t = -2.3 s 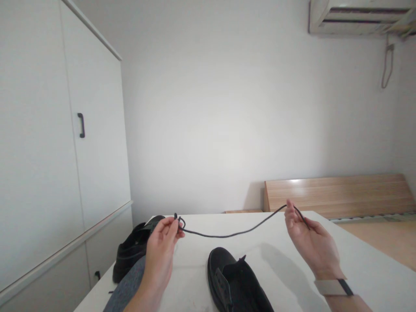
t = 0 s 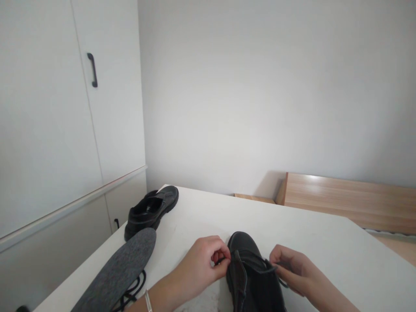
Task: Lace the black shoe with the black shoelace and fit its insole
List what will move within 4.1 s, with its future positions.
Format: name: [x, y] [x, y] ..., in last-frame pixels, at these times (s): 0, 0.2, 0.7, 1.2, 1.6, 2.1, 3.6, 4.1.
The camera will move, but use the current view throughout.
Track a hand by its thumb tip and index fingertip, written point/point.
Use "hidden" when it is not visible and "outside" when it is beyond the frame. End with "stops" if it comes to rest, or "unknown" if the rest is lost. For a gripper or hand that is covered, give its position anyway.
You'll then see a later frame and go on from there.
black leather shoe: [254, 279] [254, 279] [252, 278] [253, 272] [255, 270] [250, 275] [253, 294] [253, 300]
black shoelace: [252, 263] [251, 263] [253, 265] [258, 273] [257, 269] [256, 263] [339, 255] hidden
left hand: [225, 262]/[231, 265] [226, 259]/[232, 261] [234, 255]/[239, 258] [240, 266]/[256, 273] [256, 264]/[249, 284] [235, 258]/[240, 262] [246, 251]/[247, 249] [260, 239]/[253, 243]
right hand: [267, 262]/[273, 273] [268, 262]/[275, 274] [269, 263]/[268, 271] [273, 267]/[276, 277] [269, 269]/[274, 280] [284, 279]/[263, 270] [383, 200]/[380, 203] unknown

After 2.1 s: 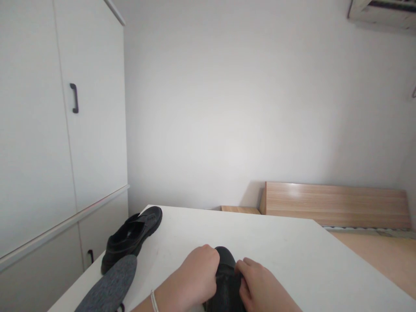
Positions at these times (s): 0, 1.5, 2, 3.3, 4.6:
black leather shoe: [227, 288] [230, 307] outside [230, 305] [230, 305]
black shoelace: [229, 275] [245, 256] [254, 260] [244, 253] [234, 273]
left hand: [209, 273]/[215, 276] [222, 265]/[222, 262] [232, 251]/[228, 256] [253, 200]/[250, 197] [159, 225]/[161, 229]
right hand: [250, 285]/[235, 280] [269, 218]/[266, 220] [302, 172]/[310, 173] [261, 167]/[269, 167] [310, 268]/[305, 264]

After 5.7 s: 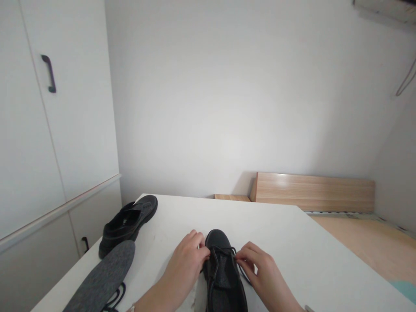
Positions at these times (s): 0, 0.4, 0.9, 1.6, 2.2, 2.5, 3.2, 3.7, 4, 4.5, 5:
black leather shoe: [224, 274] [223, 274] [222, 275] [221, 273] [222, 274] [221, 275] [222, 275] [222, 276] [224, 280] [225, 285] [227, 290]
black shoelace: [226, 251] [226, 251] [220, 250] [218, 250] [218, 251] [217, 251] [218, 251] [222, 251] [224, 250] [229, 250] [230, 242]
left hand: [206, 253]/[208, 263] [221, 271]/[220, 249] [207, 254]/[211, 252] [192, 247]/[199, 252] [197, 253]/[206, 256] [195, 255]/[203, 258] [201, 256]/[208, 258] [210, 255]/[215, 258] [218, 265]/[219, 264] [232, 249]/[229, 246] [224, 235]/[228, 239]
right hand: [240, 258]/[236, 267] [235, 271]/[227, 253] [241, 268]/[227, 265] [240, 265]/[228, 267] [237, 264]/[228, 267] [238, 265]/[228, 268] [237, 264]/[228, 268] [238, 264]/[228, 267] [239, 265]/[228, 266] [241, 264]/[230, 264] [237, 245]/[228, 247]

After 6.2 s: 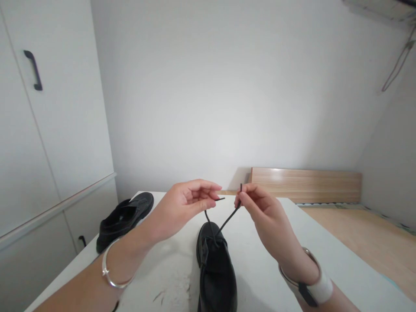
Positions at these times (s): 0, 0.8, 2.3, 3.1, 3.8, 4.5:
black shoelace: [217, 232] [215, 240] [214, 240] [223, 238] [218, 239] [216, 243]
left hand: [217, 202]/[221, 190] [173, 228]/[174, 229] [200, 256]/[208, 256] [224, 215]/[223, 219] [216, 219]/[219, 213] [198, 248]/[201, 253]
right hand: [241, 192]/[240, 195] [263, 232]/[261, 234] [233, 259]/[217, 255] [232, 222]/[232, 226] [230, 225]/[231, 220] [235, 248]/[233, 252]

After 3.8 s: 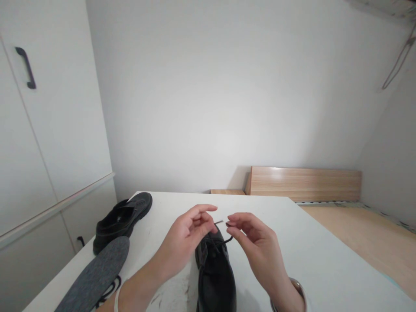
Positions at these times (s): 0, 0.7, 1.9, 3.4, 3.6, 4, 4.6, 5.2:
left hand: [214, 221]/[217, 215] [197, 250]/[200, 255] [206, 270]/[216, 255] [219, 249]/[224, 257] [224, 253]/[225, 259] [225, 256]/[229, 256] [199, 246]/[197, 252] [222, 252]/[220, 254]
right hand: [229, 226]/[230, 221] [234, 249]/[233, 254] [230, 273]/[214, 251] [219, 241]/[213, 249] [219, 245]/[215, 252] [225, 239]/[225, 251] [244, 231]/[239, 242] [225, 237]/[225, 243]

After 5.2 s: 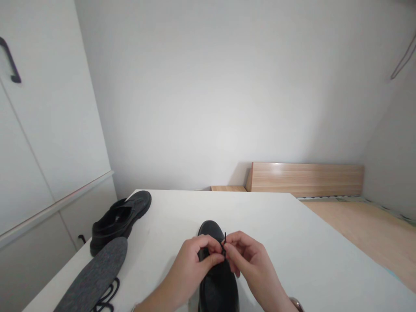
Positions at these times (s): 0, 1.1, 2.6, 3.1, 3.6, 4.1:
black leather shoe: [217, 270] [217, 270] [259, 256] [311, 244] [303, 238] [296, 235]
black shoelace: [222, 248] [223, 249] [254, 230] [309, 224] [299, 220] [293, 218]
black leather shoe: [121, 221] [121, 221] hidden [153, 201] [207, 267] hidden
right hand: [226, 241]/[225, 245] [218, 246]/[216, 253] [270, 294]/[271, 291] [325, 262]/[323, 251] [316, 251]/[321, 247] [312, 251]/[315, 241]

